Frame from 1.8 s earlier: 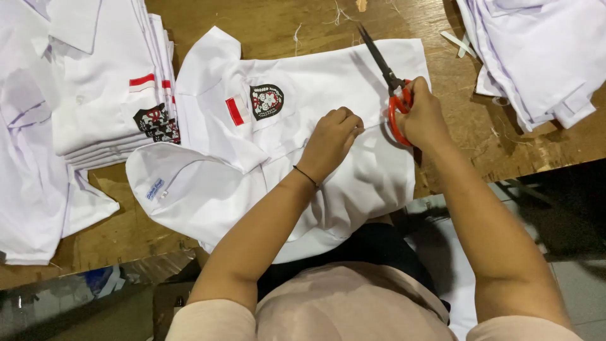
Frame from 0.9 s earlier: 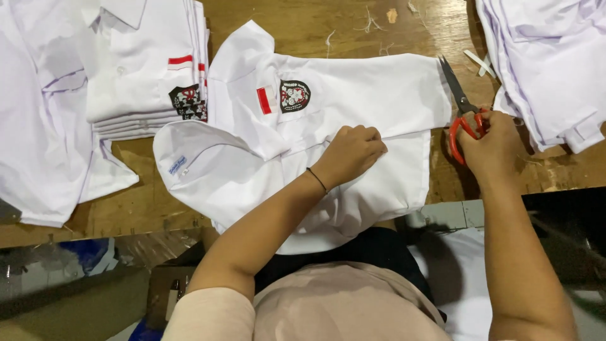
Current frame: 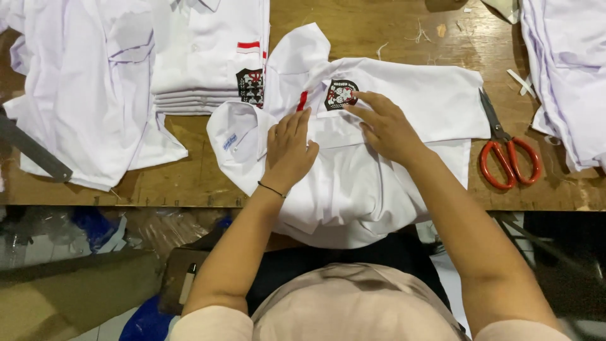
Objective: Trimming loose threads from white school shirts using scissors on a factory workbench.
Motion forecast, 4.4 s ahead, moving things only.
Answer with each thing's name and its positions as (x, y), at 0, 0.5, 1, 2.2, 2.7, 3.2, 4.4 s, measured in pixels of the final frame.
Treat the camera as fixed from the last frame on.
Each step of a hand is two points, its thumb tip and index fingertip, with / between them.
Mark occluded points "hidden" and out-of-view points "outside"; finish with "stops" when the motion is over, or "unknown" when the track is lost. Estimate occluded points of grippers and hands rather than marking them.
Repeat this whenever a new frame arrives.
white school shirt with crest: (341, 150) (336, 152) (339, 146) (350, 139) (349, 139) (345, 140) (343, 146)
left hand: (309, 143)/(308, 112) (304, 145)/(306, 115) (341, 132)/(342, 115) (364, 44)/(369, 31) (346, 98)/(356, 89) (357, 127)/(357, 103) (522, 141)/(494, 153)
right hand: (363, 123)/(345, 108) (347, 125)/(347, 121) (359, 122)/(359, 109) (376, 50)/(379, 56) (371, 95)/(368, 85) (366, 119)/(366, 119) (506, 159)/(529, 145)

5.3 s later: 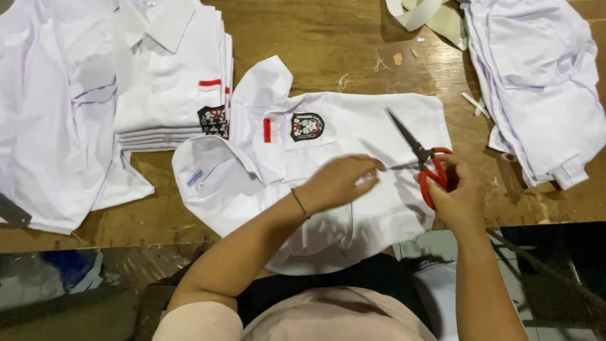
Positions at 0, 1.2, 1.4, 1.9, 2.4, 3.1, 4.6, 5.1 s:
red-handled scissors: (424, 156) (368, 160) (360, 156) (357, 156) (366, 152) (382, 164) (326, 159) (323, 157)
white school shirt with crest: (311, 176) (305, 174) (305, 172) (302, 173) (303, 173) (292, 171) stops
left hand: (376, 180)/(384, 170) (308, 131)/(306, 129) (308, 130)/(306, 129) (309, 131)/(306, 131) (302, 125)/(302, 126) (273, 118)/(280, 116) (270, 141)/(274, 146) (266, 139)/(270, 140)
right hand: (426, 182)/(436, 158) (377, 179)/(387, 156) (368, 174)/(377, 154) (368, 172)/(374, 152) (375, 173)/(384, 154) (390, 186)/(395, 167) (337, 176)/(346, 156) (335, 173)/(343, 153)

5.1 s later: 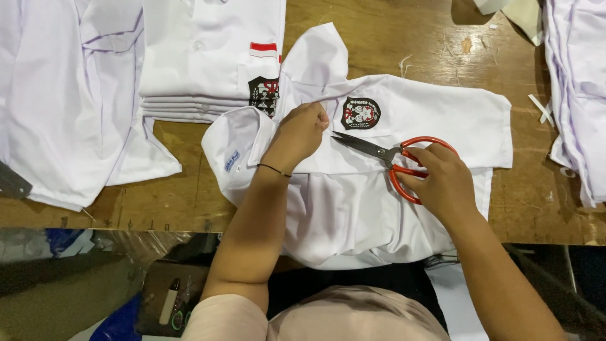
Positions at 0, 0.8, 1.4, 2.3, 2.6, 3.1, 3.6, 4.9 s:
red-handled scissors: (388, 154) (396, 161) (389, 157) (390, 157) (388, 155) (385, 151) (390, 152) (481, 183)
white school shirt with crest: (352, 170) (354, 170) (353, 170) (352, 170) (351, 170) (351, 170) (351, 170) (374, 166)
left hand: (322, 125)/(325, 126) (329, 130)/(331, 135) (329, 128)/(329, 136) (327, 128)/(328, 135) (326, 129)/(327, 134) (327, 130)/(328, 135) (327, 119)/(328, 125) (358, 108)/(343, 126)
right hand: (399, 174)/(411, 152) (403, 181)/(416, 160) (397, 175)/(410, 154) (399, 178)/(411, 155) (400, 174)/(411, 150) (399, 169)/(408, 146) (402, 171)/(413, 148) (482, 205)/(490, 191)

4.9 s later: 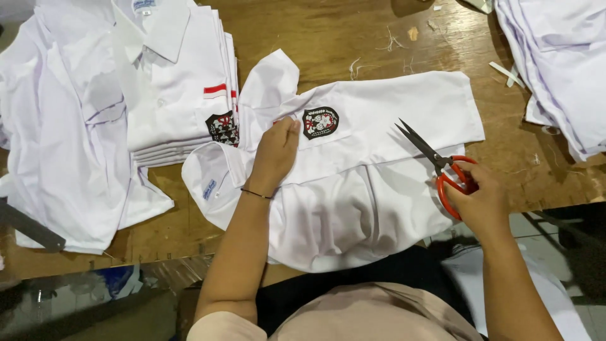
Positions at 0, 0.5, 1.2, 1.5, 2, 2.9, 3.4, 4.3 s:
red-handled scissors: (439, 163) (438, 162) (439, 162) (440, 162) (440, 162) (428, 175) (426, 175) (420, 177)
white school shirt with crest: (329, 169) (335, 169) (335, 169) (335, 169) (335, 169) (322, 182) (306, 196) (307, 197)
left hand: (296, 121)/(290, 140) (343, 85)/(350, 66) (353, 58)/(350, 54) (330, 55)/(339, 37) (328, 140)/(334, 126) (273, 202)/(272, 186) (258, 202)/(257, 203) (256, 250)/(263, 245)
right hand: (443, 184)/(451, 169) (441, 184)/(457, 164) (440, 181)/(459, 165) (440, 180)/(460, 165) (439, 184)/(459, 165) (414, 188)/(443, 187) (415, 189)/(440, 187) (414, 192)/(437, 189)

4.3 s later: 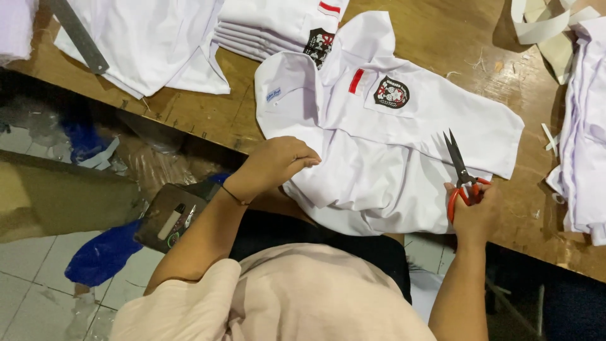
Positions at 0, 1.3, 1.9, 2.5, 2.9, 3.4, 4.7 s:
red-handled scissors: (464, 177) (506, 164) (501, 155) (546, 154) (551, 153) (546, 168) (572, 190)
white school shirt with crest: (376, 142) (393, 141) (394, 143) (404, 147) (390, 152) stops
left hand: (314, 162)/(317, 163) (324, 121)/(311, 104) (342, 118)/(324, 109) (340, 117)/(326, 105) (313, 114)/(307, 108) (313, 122)/(309, 128) (339, 148)/(345, 134)
right hand: (451, 187)/(474, 192) (487, 177)/(510, 181) (495, 172)/(510, 171) (536, 169)/(555, 163) (542, 171)/(559, 166) (549, 187)/(559, 174) (541, 197)/(570, 204)

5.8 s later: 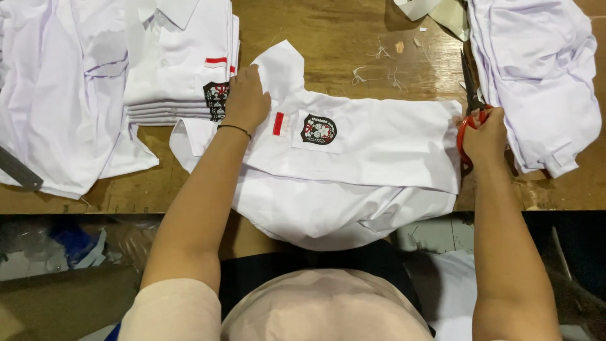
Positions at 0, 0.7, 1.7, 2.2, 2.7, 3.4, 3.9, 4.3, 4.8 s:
red-handled scissors: (472, 106) (478, 95) (421, 113) (386, 119) (380, 123) (369, 123) (345, 114) (342, 118) (351, 117)
white school shirt with crest: (322, 168) (326, 162) (321, 161) (318, 156) (323, 158) (320, 156) stops
left hand: (265, 94)/(256, 69) (254, 86)/(251, 64) (301, 99)/(302, 103) (296, 95)/(295, 96) (305, 103)/(305, 102) (296, 86)/(298, 93) (297, 87)/(299, 93) (297, 86)/(299, 93) (284, 83)/(285, 86)
right hand: (471, 124)/(479, 118) (465, 118)/(484, 111) (405, 125)/(426, 117) (386, 135)/(393, 122) (374, 135)/(388, 127) (364, 137)/(378, 126) (352, 130)/(355, 111) (349, 132)/(352, 114) (353, 132)/(359, 117)

